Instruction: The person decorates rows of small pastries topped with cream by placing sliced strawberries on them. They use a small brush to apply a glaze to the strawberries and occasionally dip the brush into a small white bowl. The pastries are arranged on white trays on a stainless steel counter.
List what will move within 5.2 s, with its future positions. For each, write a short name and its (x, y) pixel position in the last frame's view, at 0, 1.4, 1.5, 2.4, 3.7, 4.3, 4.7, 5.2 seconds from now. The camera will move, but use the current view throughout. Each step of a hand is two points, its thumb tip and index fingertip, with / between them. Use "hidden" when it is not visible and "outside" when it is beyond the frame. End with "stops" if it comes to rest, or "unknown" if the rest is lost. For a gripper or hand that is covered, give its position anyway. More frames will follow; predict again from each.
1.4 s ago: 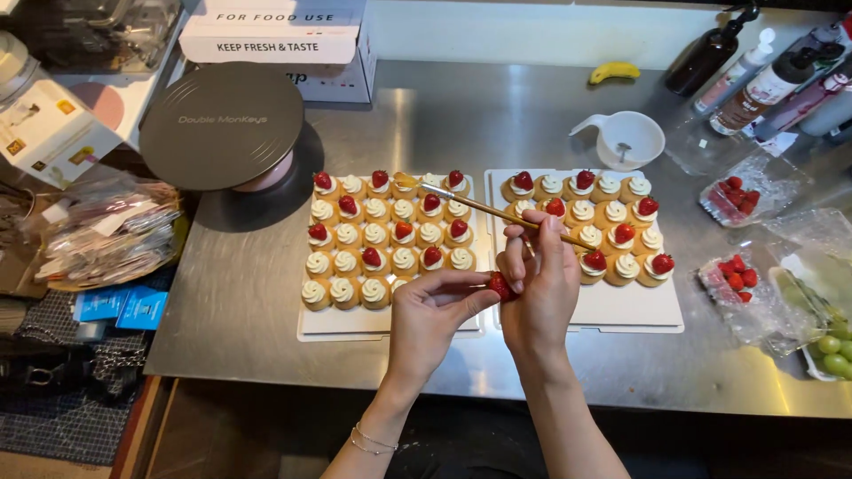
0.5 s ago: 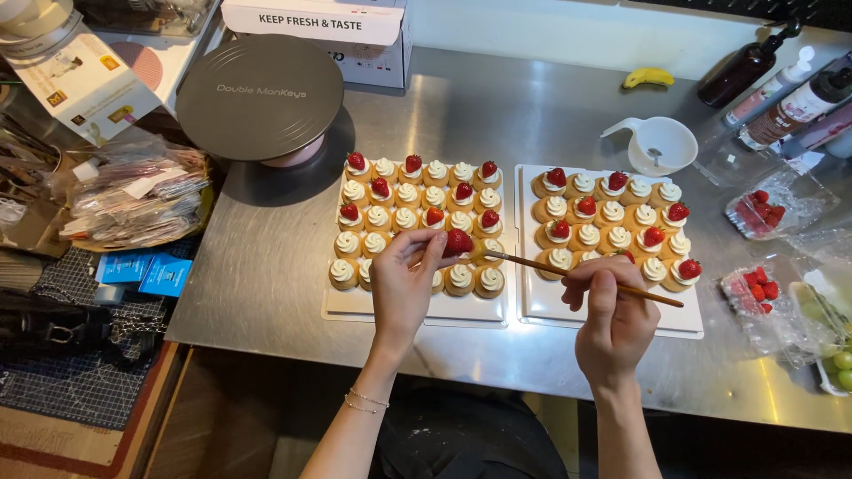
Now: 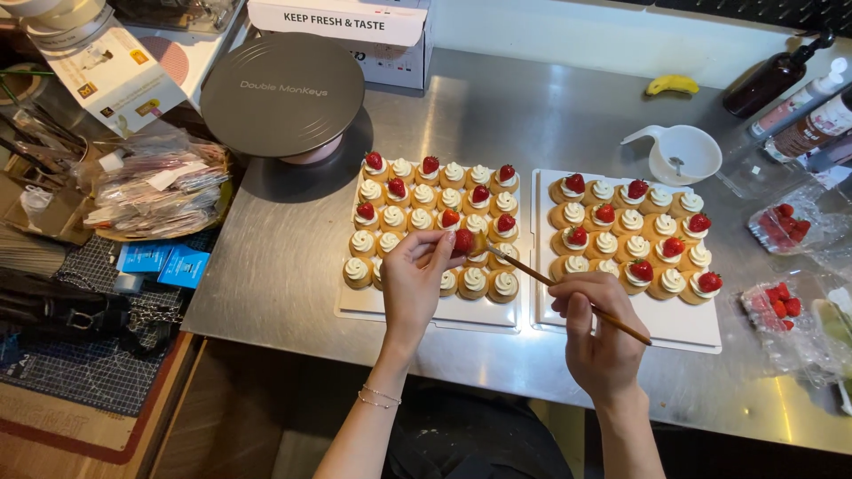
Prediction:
wooden-handled glaze brush: (559, 289) (546, 247) (549, 242) (529, 254) (620, 262) (626, 276) (641, 281) outside
red strawberry: (462, 242) (449, 242) (444, 238) (422, 242) (374, 265) (384, 268) (383, 272) (333, 249)
left hand: (451, 240)/(452, 236) (433, 232)/(434, 229) (428, 231)/(430, 227) (404, 235)/(407, 233) (363, 256)/(362, 256) (377, 259)/(375, 258) (376, 261)/(374, 258) (363, 267)/(365, 245)
right hand: (580, 299)/(560, 292) (592, 243)/(557, 249) (587, 236)/(555, 244) (558, 245)/(530, 253) (654, 267)/(630, 264) (660, 281)/(639, 278) (678, 288)/(655, 283) outside

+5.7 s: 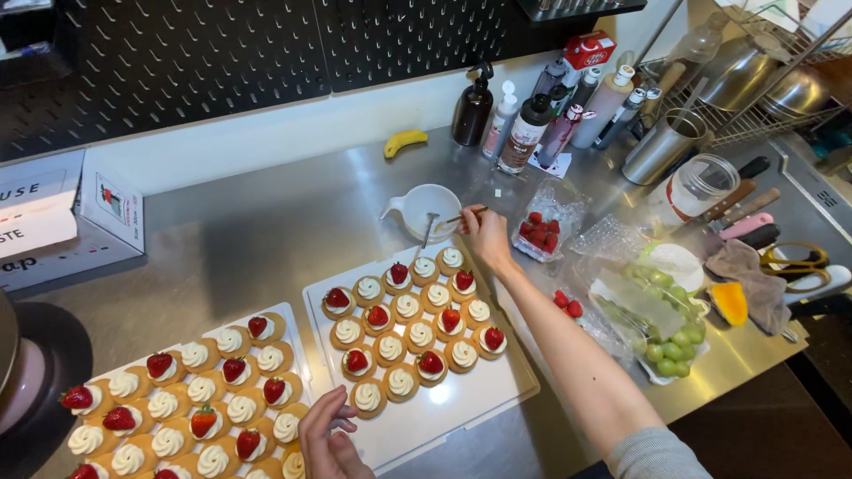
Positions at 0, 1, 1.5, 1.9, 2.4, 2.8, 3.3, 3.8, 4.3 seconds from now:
wooden-handled glaze brush: (461, 217) (463, 207) (740, 273) (783, 384) (815, 395) (723, 336) (771, 331) (727, 280) (727, 274)
red strawberry: hidden hidden hidden hidden (582, 322) (571, 344) (584, 342) (595, 341) (595, 341)
left hand: (333, 437)/(338, 397) (312, 443)/(315, 420) (540, 372)/(538, 363) (556, 322)/(557, 307) (602, 332)/(586, 312) (593, 357)/(574, 332) (581, 343)/(575, 333) (537, 222)/(537, 216) (512, 231)/(510, 223)
right hand: (467, 208)/(459, 221) (468, 199)/(461, 207) (787, 289)/(752, 279) (843, 408)/(804, 394) outside/(826, 402) (788, 356)/(746, 346) (832, 350)/(795, 339) (777, 288)/(750, 286) (774, 277)/(748, 279)

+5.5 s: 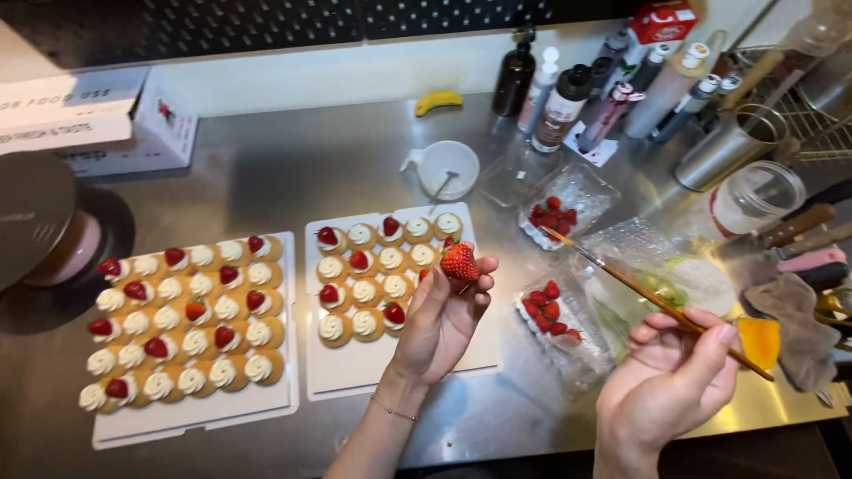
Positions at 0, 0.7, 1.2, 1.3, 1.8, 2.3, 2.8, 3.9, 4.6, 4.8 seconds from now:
wooden-handled glaze brush: (652, 299) (274, 280) (181, 328) (192, 323) (183, 352) (182, 367) (244, 435) (156, 454) (153, 452) (116, 466)
red strawberry: (459, 262) (249, 359) (161, 405) (137, 410) (150, 423) (177, 443) (107, 427) (96, 414) (126, 390) (127, 386)
left hand: (440, 269)/(470, 248) (225, 381)/(227, 348) (161, 428)/(154, 390) (138, 435)/(127, 400) (140, 452)/(132, 414) (169, 444)/(179, 425) (89, 430)/(95, 419) (84, 418)/(86, 404) (109, 384)/(123, 385) (109, 381)/(121, 384)
right hand: (729, 332)/(690, 318) (328, 305)/(313, 298) (229, 350)/(216, 342) (237, 348)/(222, 341) (225, 375)/(210, 371) (232, 375)/(216, 375) (271, 473)/(271, 454) outside/(194, 428) (156, 462)/(166, 447) outside/(133, 461)

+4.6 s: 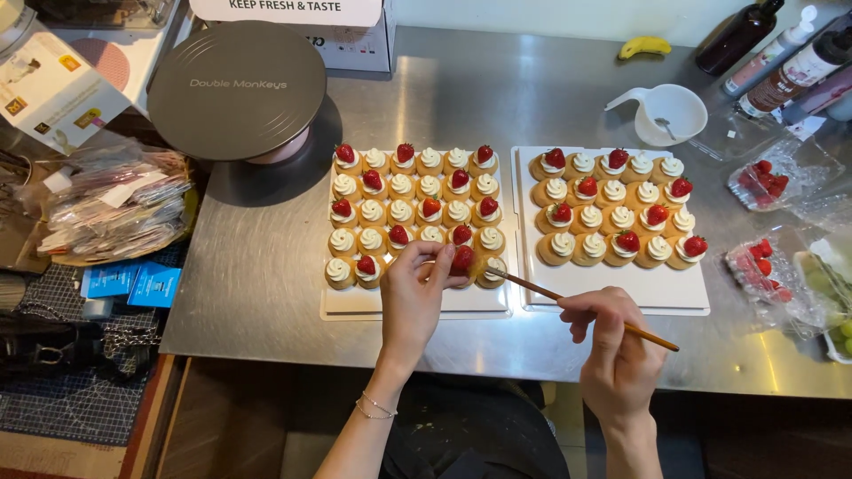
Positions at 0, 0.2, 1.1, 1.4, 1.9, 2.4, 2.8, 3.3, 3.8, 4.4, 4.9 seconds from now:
wooden-handled glaze brush: (572, 305) (563, 308) (564, 300) (589, 327) (549, 323) (534, 325) (542, 322) (545, 291) (581, 292) (639, 315) (674, 301)
red strawberry: (461, 259) (461, 256) (486, 267) (505, 303) (479, 298) (467, 294) (459, 295) (449, 291) (434, 257) (430, 272) (426, 266)
left hand: (451, 250)/(451, 256) (449, 248)/(448, 254) (473, 251)/(476, 254) (491, 293)/(495, 294) (465, 290)/(470, 290) (452, 285)/(456, 288) (448, 286)/(451, 290) (434, 282)/(437, 282) (430, 249)/(427, 246) (442, 262)/(435, 258) (442, 260)/(435, 258)
right hand: (612, 308)/(565, 306) (595, 322)/(556, 309) (600, 314)/(565, 305) (614, 326)/(580, 330) (581, 328)/(549, 326) (565, 334)/(535, 328) (574, 326)/(542, 325) (587, 287)/(550, 292) (628, 286)/(591, 290) (695, 323)/(654, 317) (727, 311)/(684, 303)

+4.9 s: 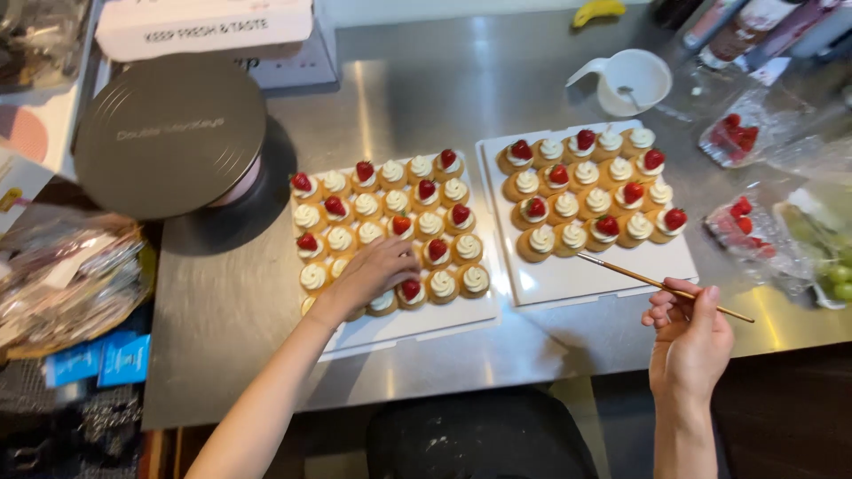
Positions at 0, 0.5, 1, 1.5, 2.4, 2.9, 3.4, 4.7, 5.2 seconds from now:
wooden-handled glaze brush: (659, 285) (714, 93) (645, 84) (770, 32) outside outside outside outside outside
red strawberry: hidden hidden hidden hidden (692, 142) (819, 116) (764, 117) hidden hidden
red strawberry: hidden hidden hidden hidden hidden hidden hidden (712, 145) (781, 110)
left hand: (420, 277)/(413, 276) (473, 273)/(486, 247) (583, 218)/(588, 212) (728, 119)/(721, 123) (690, 155)/(690, 131) (815, 122)/(827, 99) (768, 112)/(761, 108) (696, 157)/(702, 154) (786, 114)/(771, 103)
right hand: (712, 289)/(669, 285) (743, 85)/(722, 94) (643, 78)/(640, 88) (793, 34)/(772, 39) outside outside outside outside outside

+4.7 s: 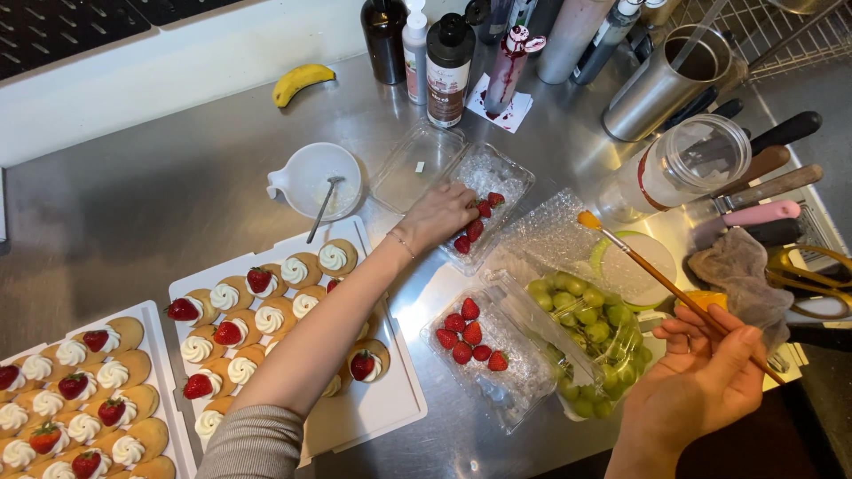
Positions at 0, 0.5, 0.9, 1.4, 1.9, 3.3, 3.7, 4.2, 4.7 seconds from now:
wooden-handled glaze brush: (679, 295) (702, 309) (579, 329) (239, 448) outside outside outside outside outside
red strawberry: (473, 206) (453, 211) (407, 356) outside outside outside outside outside outside
left hand: (459, 223)/(464, 219) (450, 223)/(451, 197) (384, 380)/(399, 329) outside outside outside outside outside outside
right hand: (748, 331)/(712, 312) (784, 359)/(740, 330) (673, 396)/(628, 356) outside/(312, 474) outside outside outside outside outside

